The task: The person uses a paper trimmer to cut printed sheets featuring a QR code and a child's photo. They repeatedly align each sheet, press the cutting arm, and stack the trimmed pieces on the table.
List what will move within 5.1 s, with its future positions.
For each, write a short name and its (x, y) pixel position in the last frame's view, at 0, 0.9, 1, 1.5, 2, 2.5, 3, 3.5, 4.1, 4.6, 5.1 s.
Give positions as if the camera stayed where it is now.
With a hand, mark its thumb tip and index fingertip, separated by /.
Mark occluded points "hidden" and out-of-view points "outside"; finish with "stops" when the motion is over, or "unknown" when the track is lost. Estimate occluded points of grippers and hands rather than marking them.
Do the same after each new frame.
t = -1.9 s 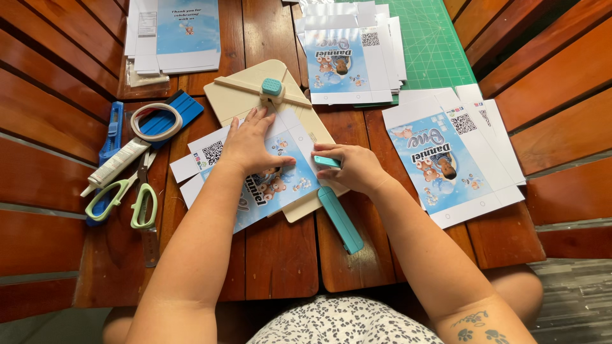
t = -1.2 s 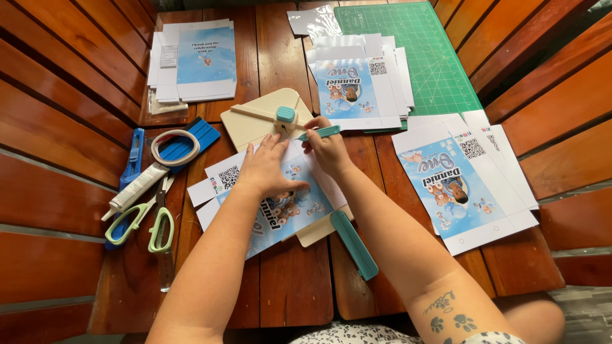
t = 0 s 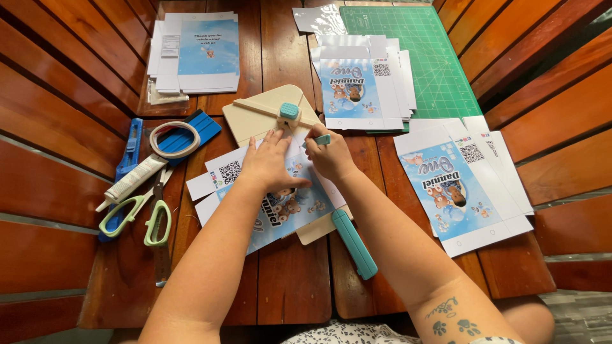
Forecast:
teal scoring tool: (319, 140) (356, 203) (359, 208) (382, 167) (351, 212) (350, 209) stops
printed sheet with child's photo and QR code: (268, 193) (267, 192) (269, 193) (274, 201) (285, 212) (280, 207) stops
right hand: (310, 140)/(307, 143) (346, 201)/(341, 202) (348, 205)/(344, 205) (371, 167)/(362, 167) (340, 221)/(340, 208) (343, 216)/(334, 199) (342, 214)/(336, 197) (343, 214)/(336, 197) stops

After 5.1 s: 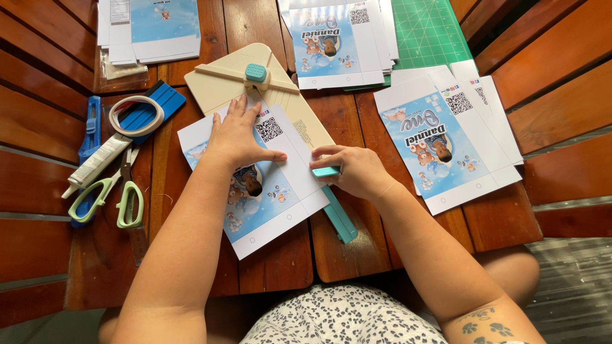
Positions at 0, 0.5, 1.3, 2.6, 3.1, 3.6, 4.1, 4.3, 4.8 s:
teal scoring tool: (326, 171) (326, 170) (327, 171) (290, 102) (289, 103) (307, 128) (337, 171) (348, 187) (378, 145)
right hand: (323, 179)/(310, 165) (322, 179)/(310, 164) (321, 179)/(310, 164) (282, 104)/(275, 103) (282, 104)/(276, 104) (299, 132)/(291, 131) (327, 174)/(319, 175) (335, 187)/(328, 188) (364, 156)/(352, 159)

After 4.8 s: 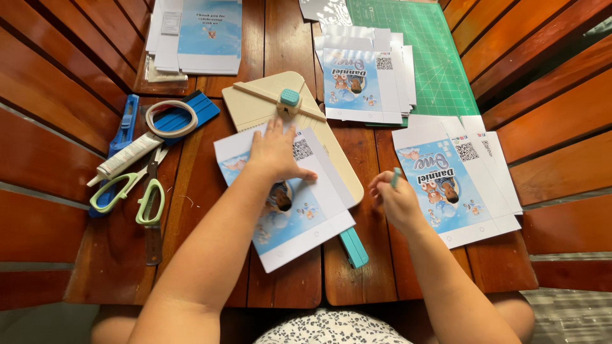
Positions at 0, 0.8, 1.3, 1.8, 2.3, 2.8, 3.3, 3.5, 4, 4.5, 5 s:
teal scoring tool: (395, 179) (384, 182) (383, 182) (383, 183) (384, 183) (384, 183) (414, 166) (379, 149) (326, 139) (323, 139) (328, 146)
printed sheet with child's photo and QR code: (284, 192) (304, 191) (304, 192) stops
left hand: (319, 180)/(293, 126) (310, 169)/(292, 131) (309, 170)/(291, 131) (308, 170)/(291, 131) (319, 183)/(297, 141) (325, 188)/(296, 140) stops
right hand: (380, 187)/(369, 188) (360, 195)/(364, 185) (359, 196)/(364, 185) (358, 197)/(363, 185) (359, 197)/(364, 185) (357, 197)/(364, 186) (401, 156)/(383, 168) (391, 127)/(359, 145) (315, 136)/(310, 135) (315, 137)/(308, 137) (317, 143)/(311, 144)

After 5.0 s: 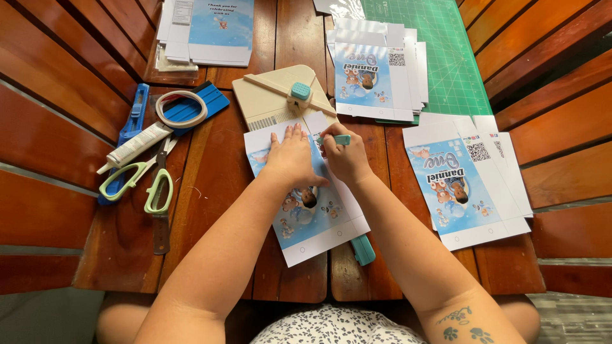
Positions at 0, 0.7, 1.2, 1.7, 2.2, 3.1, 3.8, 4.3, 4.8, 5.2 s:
teal scoring tool: (338, 140) (371, 200) (388, 239) (400, 173) (358, 191) (363, 177) (362, 177) (361, 180) stops
printed sheet with child's photo and QR code: (310, 190) (312, 190) (313, 189) (313, 188) (274, 204) (277, 172) stops
left hand: (331, 184)/(304, 133) (333, 183)/(304, 133) (333, 184)/(304, 133) (334, 184)/(305, 134) (317, 150)/(314, 146) (326, 167)/(302, 122) (324, 165)/(301, 120) (321, 165)/(301, 120) (329, 176)/(302, 121) (329, 176)/(301, 120)
right hand: (327, 137)/(321, 137) (359, 196)/(350, 197) (376, 233)/(367, 234) (392, 172)/(384, 177) (349, 198)/(348, 180) (350, 184)/(348, 166) (349, 183)/(347, 165) (348, 185)/(346, 167) (341, 195)/(344, 169) (342, 197)/(345, 168)

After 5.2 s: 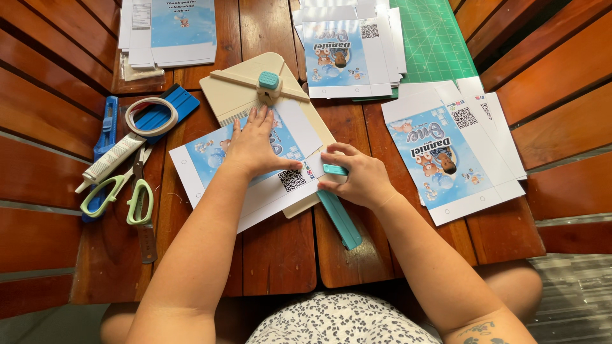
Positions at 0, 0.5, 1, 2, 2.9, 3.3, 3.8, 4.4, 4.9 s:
teal scoring tool: (335, 169) (335, 169) (334, 168) (297, 98) (293, 96) (303, 114) (323, 147) (335, 169) (370, 162)
right hand: (320, 186)/(321, 156) (319, 186)/(321, 155) (318, 187)/(320, 155) (286, 100)/(281, 99) (282, 97)/(276, 98) (292, 119)/(286, 119) (313, 149)/(307, 148) (325, 169)/(320, 169) (353, 150)/(349, 171)

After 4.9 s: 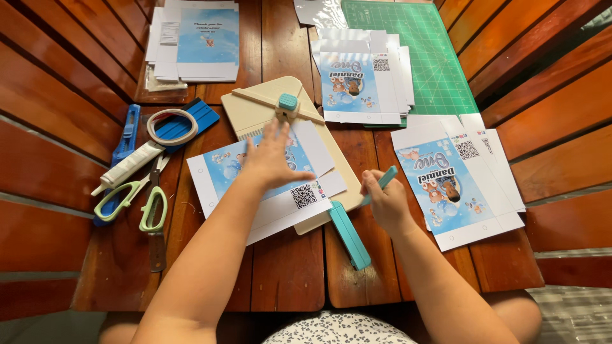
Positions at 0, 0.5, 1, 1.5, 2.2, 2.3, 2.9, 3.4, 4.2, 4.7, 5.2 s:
teal scoring tool: (381, 184) (350, 172) (380, 169) (483, 179) (509, 201) (508, 202) (547, 198) (543, 219) (349, 191) (351, 186) (350, 185)
printed sheet with child's photo and QR code: (265, 183) (265, 183) (292, 187) (329, 125) (359, 68) (359, 71) (362, 80) stops
printed sheet with child's photo and QR code: (456, 183) (456, 183) (456, 183) (456, 183) (451, 180) (450, 179) (456, 178) (473, 127) (266, 192) (268, 183) (267, 181)
left hand: (319, 178)/(285, 126) (219, 201)/(202, 198) (250, 203)/(244, 197) (293, 130)/(283, 123) (353, 79)/(333, 93) (364, 95)/(350, 109) (415, 212)/(409, 179) (399, 143)/(406, 133) (304, 180)/(285, 134) (313, 174)/(291, 131) (312, 173)/(290, 129)
right hand: (366, 172)/(360, 192) (331, 193)/(341, 181) (350, 186)/(363, 163) (452, 183)/(466, 172) (482, 206)/(517, 199) (481, 206)/(516, 201) (510, 204)/(534, 192) (510, 200)/(531, 211) (338, 196)/(337, 179) (342, 191)/(338, 171) (341, 189)/(336, 169)

